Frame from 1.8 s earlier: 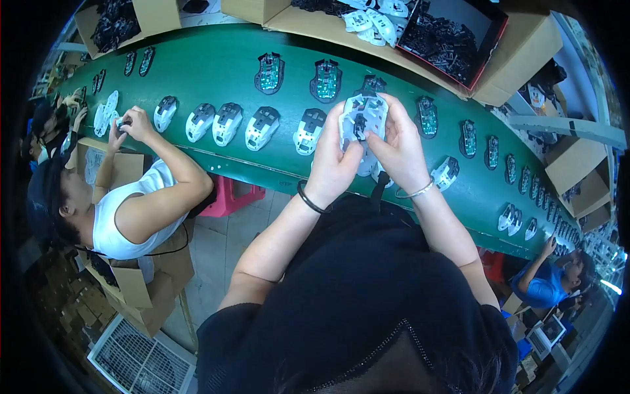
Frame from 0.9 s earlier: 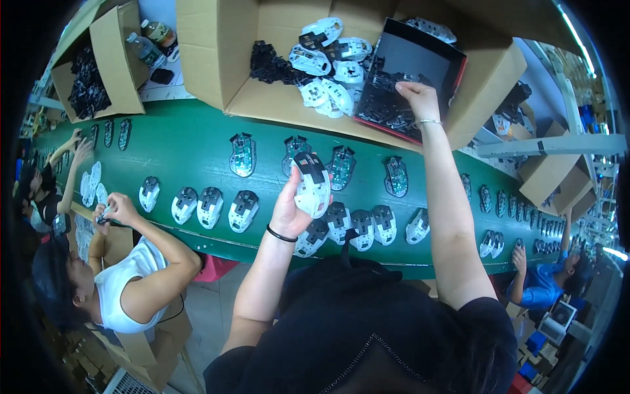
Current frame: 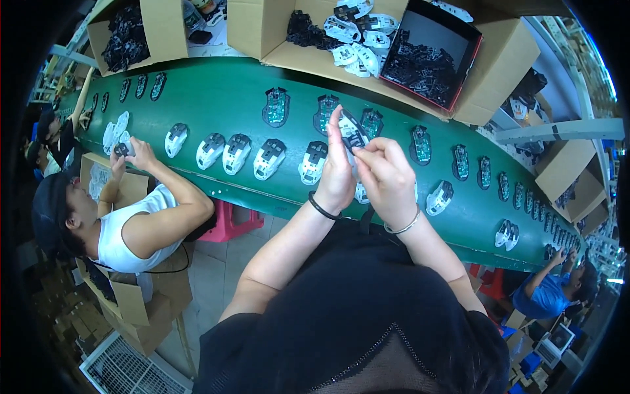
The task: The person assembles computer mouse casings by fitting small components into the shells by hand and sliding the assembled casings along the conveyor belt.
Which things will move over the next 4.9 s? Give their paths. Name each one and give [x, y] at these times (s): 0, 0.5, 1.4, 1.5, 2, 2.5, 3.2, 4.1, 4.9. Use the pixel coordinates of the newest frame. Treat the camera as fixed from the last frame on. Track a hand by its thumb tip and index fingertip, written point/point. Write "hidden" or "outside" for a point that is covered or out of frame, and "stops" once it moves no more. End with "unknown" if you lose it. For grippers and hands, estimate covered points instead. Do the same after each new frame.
white mouse shell: [352, 136] [357, 145] [354, 150] [355, 151] [348, 140] [346, 148] [407, 173] [486, 226] [486, 226]
white mouse shell: [439, 198] [439, 198] [439, 198] [439, 198] [439, 198] [439, 198] [439, 198] [365, 166] [320, 115]
small black button piece: [353, 146] [366, 146] [361, 142] [360, 141] [357, 139] [351, 145] hidden hidden hidden
left hand: [322, 125]/[350, 112] [342, 122]/[349, 108] [363, 165]/[352, 115] [366, 168]/[356, 118] [357, 163]/[342, 104] [355, 166]/[336, 111] [384, 182]/[372, 138] [361, 147]/[372, 143] [308, 99]/[328, 100]
right hand: [360, 162]/[361, 149] [379, 149]/[378, 134] [369, 147]/[344, 134] [363, 152]/[338, 137] [360, 149]/[355, 114] [351, 157]/[348, 128] [409, 170]/[403, 153] [379, 162]/[375, 149] [406, 44]/[405, 38]

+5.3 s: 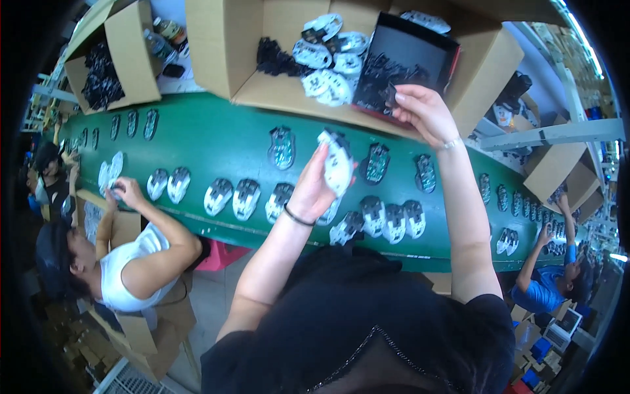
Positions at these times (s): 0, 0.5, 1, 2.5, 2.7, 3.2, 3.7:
white mouse shell: [337, 163] [335, 179] [329, 194] [300, 185] [300, 184] [251, 187] [241, 164]
small black button piece: [391, 97] [341, 174] [339, 196] [311, 177] [306, 176] [258, 179] hidden
left hand: [321, 144]/[339, 144] [320, 162]/[328, 144] [310, 168]/[333, 151] [309, 209]/[298, 142] [304, 207]/[295, 144] [250, 189]/[245, 160] [224, 161]/[234, 147]
right hand: [398, 96]/[393, 91] [351, 187]/[351, 172] [350, 186]/[332, 184] [310, 191]/[309, 153] [307, 190]/[306, 155] [268, 121]/[266, 112] [266, 67]/[263, 65]

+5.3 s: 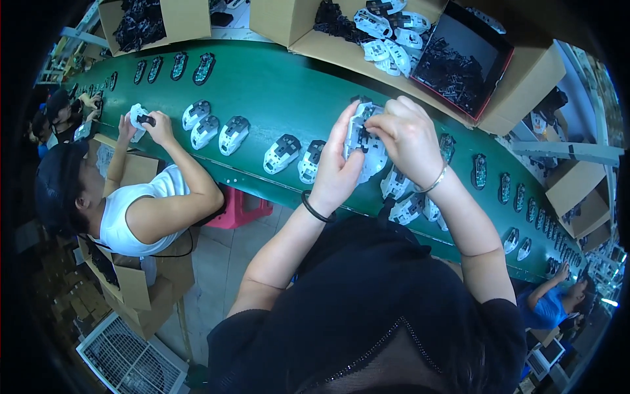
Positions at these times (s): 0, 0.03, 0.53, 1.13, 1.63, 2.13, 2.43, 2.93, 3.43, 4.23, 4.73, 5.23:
white mouse shell: [365, 141] [365, 141] [362, 135] [361, 130] [461, 183] [506, 238] stops
white mouse shell: hidden hidden hidden hidden hidden [462, 209] [465, 211] [434, 207] [410, 177] [353, 123] [371, 134] [361, 133]
white mouse shell: [312, 161] [312, 161] [312, 161] [312, 161] [312, 161] [299, 158] [270, 152] stops
white mouse shell: hidden hidden hidden hidden hidden [351, 170] [289, 157] stops
white mouse shell: hidden hidden hidden hidden [411, 185] [411, 185] [411, 185] [366, 171] [315, 154] stops
white mouse shell: hidden hidden hidden hidden [419, 213] [419, 213] [419, 213] [382, 193] [341, 160] stops
white mouse shell: hidden hidden hidden hidden [455, 216] [455, 216] [458, 213] [420, 206] [398, 207] stops
small black button piece: hidden hidden hidden hidden hidden hidden hidden hidden hidden [449, 53] [377, 136] [367, 137]
left hand: [354, 152]/[354, 106] [354, 151]/[353, 104] [355, 150]/[347, 99] [353, 151]/[343, 99] [392, 175]/[389, 144] [342, 188]/[357, 163] [390, 197]/[406, 172] [375, 206]/[383, 178] [383, 160]/[388, 153] [335, 98]/[367, 101] [356, 113]/[363, 103] [364, 145]/[339, 104]
right hand: [373, 133]/[373, 129] [372, 132]/[373, 128] [372, 136]/[374, 130] [362, 147]/[369, 115] [460, 194]/[465, 177] [470, 219]/[488, 207] [439, 222]/[461, 197] [402, 213]/[428, 193] [416, 182]/[426, 165] [453, 48]/[449, 39] [382, 143]/[387, 141] [374, 148]/[380, 153]

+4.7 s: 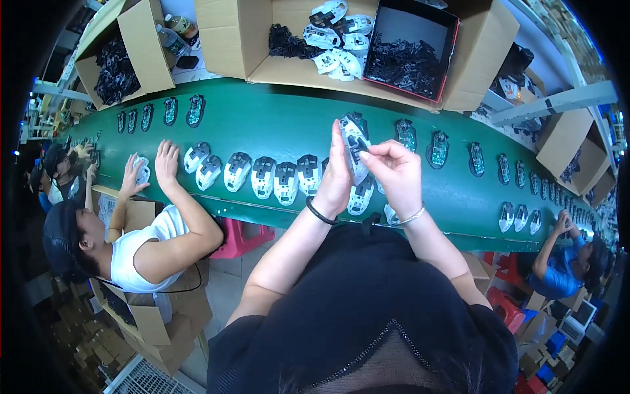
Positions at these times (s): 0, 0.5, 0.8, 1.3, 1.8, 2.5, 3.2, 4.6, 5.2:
white mouse shell: [354, 148] [344, 150] [344, 148] [342, 148] [317, 142] [267, 140] [259, 126] [331, 179] [326, 175]
small black button piece: [358, 150] [350, 153] [352, 149] [349, 146] [323, 139] hidden hidden hidden hidden
small black plastic insert: hidden hidden hidden hidden hidden hidden [277, 48] [341, 149] [335, 167]
left hand: [335, 133]/[341, 121] [349, 161]/[320, 126] [349, 167]/[326, 125] [344, 170]/[331, 124] [321, 154]/[312, 123] [258, 149]/[270, 130] [257, 129]/[261, 116] [323, 159]/[338, 144] [334, 181]/[336, 142]
right hand: [364, 155]/[368, 153] [358, 162]/[365, 165] [357, 163]/[368, 160] [345, 159]/[346, 126] [324, 150]/[321, 125] [292, 66]/[293, 63] [279, 47]/[282, 46] [354, 162]/[356, 154] [341, 168]/[349, 160]

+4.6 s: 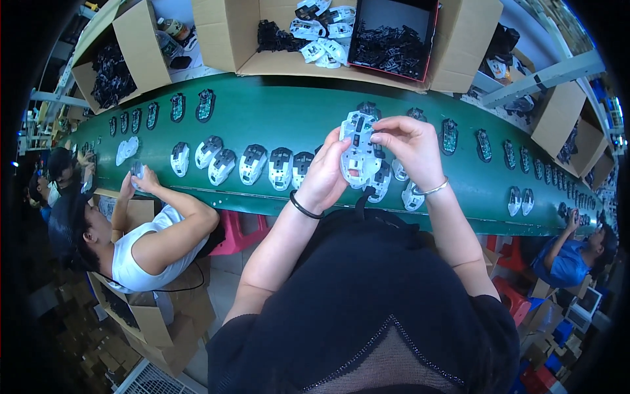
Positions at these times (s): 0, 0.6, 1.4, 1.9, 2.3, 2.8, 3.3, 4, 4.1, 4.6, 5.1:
white mouse shell: [358, 149] [354, 144] [338, 134] [343, 130] [412, 147] [494, 193] stops
white mouse shell: [400, 167] [400, 167] [400, 167] [400, 167] [400, 167] [400, 167] [351, 156] [318, 117] [326, 113] [262, 148] [293, 138]
small black plastic insert: [361, 125] [357, 142] [340, 134] [343, 134] hidden hidden hidden hidden hidden hidden hidden
left hand: [345, 135]/[356, 124] [356, 156]/[354, 121] [337, 150]/[333, 116] [340, 148]/[336, 112] [369, 156]/[362, 131] [338, 155]/[343, 150] [341, 127]/[359, 130] [304, 98]/[318, 99] [312, 94]/[324, 96] [247, 137]/[263, 135] [274, 125]/[291, 122]
right hand: [375, 137]/[375, 129] [362, 143]/[370, 134] [354, 146]/[362, 115] [348, 144]/[355, 117] [422, 152]/[417, 141] [451, 183]/[469, 176] [374, 130]/[371, 119] [381, 31]/[379, 32] [378, 36]/[376, 36] [373, 115]/[366, 110] [354, 124]/[353, 119]

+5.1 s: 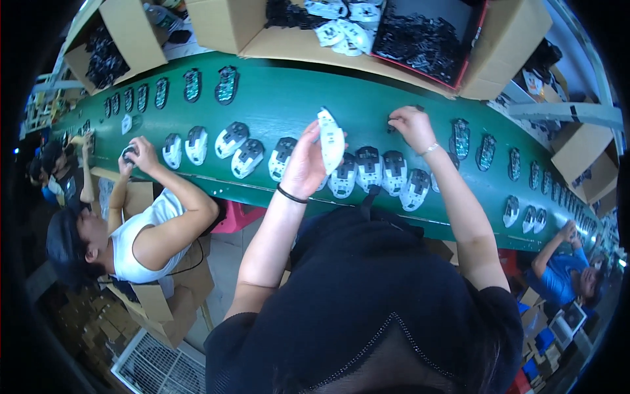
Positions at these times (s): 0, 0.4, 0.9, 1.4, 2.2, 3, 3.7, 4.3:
white mouse shell: [331, 141] [349, 147] [350, 155] [349, 154] [337, 156] [327, 150] [305, 146] [244, 129]
small black button piece: [392, 127] [354, 149] [361, 153] [359, 155] hidden [331, 147] hidden hidden
left hand: [313, 128]/[330, 122] [344, 158]/[343, 120] [347, 168]/[344, 126] [349, 162]/[347, 130] [337, 168]/[338, 128] [330, 167]/[324, 117] [302, 164]/[300, 117] [241, 130]/[236, 118]
right hand: [392, 125]/[392, 119] [360, 153]/[360, 141] [370, 154]/[364, 141] [372, 162]/[365, 144] [347, 159]/[342, 153] [342, 152]/[344, 123] [306, 154]/[305, 120] [267, 26]/[267, 26]

